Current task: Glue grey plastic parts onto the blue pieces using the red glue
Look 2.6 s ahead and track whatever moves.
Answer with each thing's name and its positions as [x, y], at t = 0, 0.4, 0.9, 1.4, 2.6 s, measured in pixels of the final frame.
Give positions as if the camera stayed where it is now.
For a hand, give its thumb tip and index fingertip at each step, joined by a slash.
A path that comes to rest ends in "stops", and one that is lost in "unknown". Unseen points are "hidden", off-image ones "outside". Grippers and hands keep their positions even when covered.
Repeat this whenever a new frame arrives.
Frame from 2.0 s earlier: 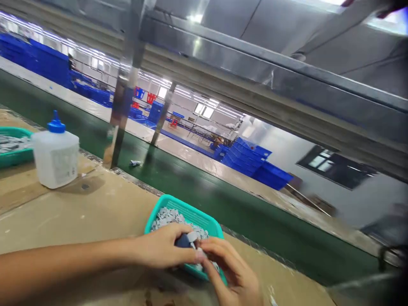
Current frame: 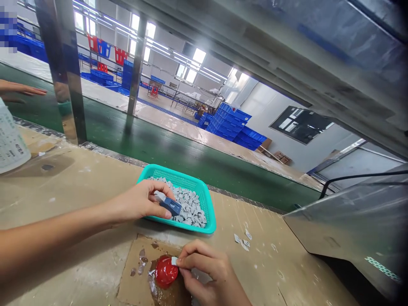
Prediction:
blue piece with grey tip: [169, 204] [172, 205] [173, 216] [176, 228] [167, 179]
small grey plastic part: [175, 261] [174, 263] [176, 267] [204, 233] [167, 187]
left hand: [173, 218]/[172, 204] [177, 211]/[176, 202] [177, 223]/[170, 214] [180, 241]/[177, 229] [170, 180]/[175, 178]
right hand: [186, 267]/[175, 273] [186, 270]/[173, 276] [187, 272]/[176, 281] [206, 240]/[203, 236] [202, 199]/[204, 181]

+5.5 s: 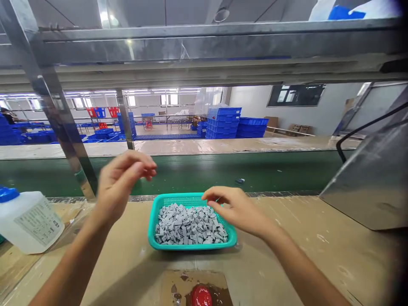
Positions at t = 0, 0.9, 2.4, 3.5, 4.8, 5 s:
blue piece with grey tip: [240, 180] [240, 180] hidden [166, 195] [186, 222] [185, 222]
small grey plastic part: hidden hidden hidden [202, 293] [198, 217] [197, 218]
left hand: [154, 171]/[159, 175] [204, 217]/[200, 215] [200, 173]/[199, 172] [169, 198]/[170, 191] [196, 232]/[190, 223] [195, 231]/[190, 224]
right hand: [216, 211]/[205, 213] [197, 214]/[199, 215] unknown

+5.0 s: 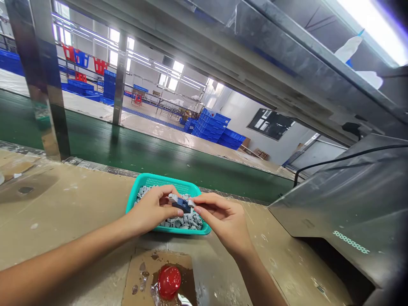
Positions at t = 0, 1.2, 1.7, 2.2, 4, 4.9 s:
blue piece with grey tip: [180, 204] [154, 192] [150, 164] [152, 151] [134, 157] [162, 153]
left hand: [185, 214]/[180, 206] [181, 185]/[183, 185] [162, 165]/[161, 156] [158, 154]/[156, 152] [135, 157]/[133, 154] [234, 194]/[225, 189]

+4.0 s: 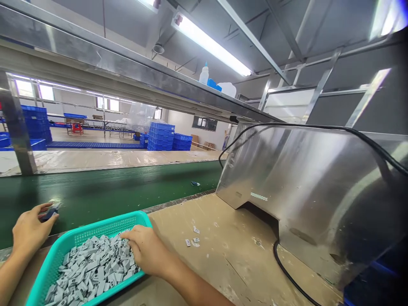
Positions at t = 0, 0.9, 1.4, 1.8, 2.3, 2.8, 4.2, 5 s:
blue piece with grey tip: [48, 212] [26, 220] [26, 220] [26, 220] [26, 220] [26, 220] hidden hidden
blue piece with grey tip: [196, 184] [196, 184] [196, 184] [196, 184] [196, 184] [176, 187] hidden hidden
small grey plastic part: hidden [145, 209] [165, 220] [180, 228] [195, 237] [194, 240] outside outside
left hand: [54, 211]/[51, 207] [151, 212]/[150, 207] [158, 217]/[151, 220] [190, 230]/[178, 234] [168, 193]/[175, 187] [165, 192]/[164, 189] [81, 269]/[80, 258] outside/[100, 283]
right hand: [130, 241]/[118, 236] [150, 210]/[139, 203] [156, 216]/[151, 216] [187, 231]/[180, 233] [199, 239]/[193, 236] [197, 241]/[193, 241] outside outside

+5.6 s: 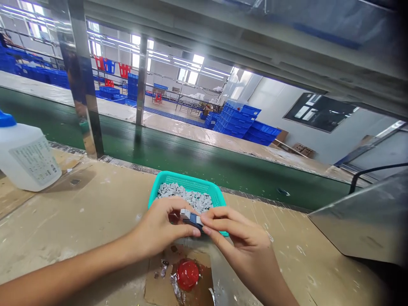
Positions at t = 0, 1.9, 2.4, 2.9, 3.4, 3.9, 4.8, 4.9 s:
blue piece with grey tip: [192, 219] [214, 154] [184, 159] [163, 157] stops
blue piece with grey tip: [284, 192] [284, 192] [284, 192] [284, 192] [285, 172] [211, 170] [195, 191] [195, 191]
small grey plastic part: hidden hidden hidden [239, 228] [239, 229] [234, 238] [213, 290] [213, 288]
left hand: [202, 230]/[198, 225] [177, 164]/[181, 168] [173, 165]/[171, 166] [229, 181]/[239, 177] [223, 185]/[225, 181] [194, 174]/[200, 170] [189, 192]/[192, 185] [191, 194]/[194, 187]
right hand: [207, 224]/[199, 228] [226, 217]/[219, 200] [219, 222]/[205, 221] [245, 234]/[237, 235] [245, 235]/[237, 234] [239, 241]/[230, 237] [221, 293]/[210, 291] [223, 293]/[212, 291]

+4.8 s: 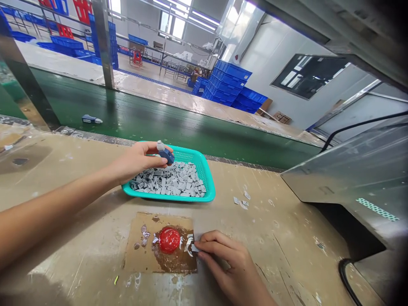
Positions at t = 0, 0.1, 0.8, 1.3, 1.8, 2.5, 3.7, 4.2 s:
blue piece with grey tip: [166, 154] [167, 154] [186, 182] [190, 178] [182, 142] [178, 133] [158, 99] [146, 122]
small grey plastic part: [194, 248] [195, 247] [203, 185] [199, 184] [181, 165] [168, 162] hidden hidden
left hand: [170, 161]/[174, 153] [172, 163]/[176, 155] [195, 197]/[191, 188] [200, 193]/[191, 188] [184, 154]/[190, 150] [176, 151]/[183, 150] [156, 118]/[154, 110] [143, 127]/[145, 121]
right hand: [202, 250]/[192, 250] [204, 250]/[193, 250] [212, 193]/[206, 189] [208, 194]/[199, 190] [208, 175]/[205, 155] [197, 179]/[187, 179] [202, 167]/[193, 167] [203, 167]/[193, 163]

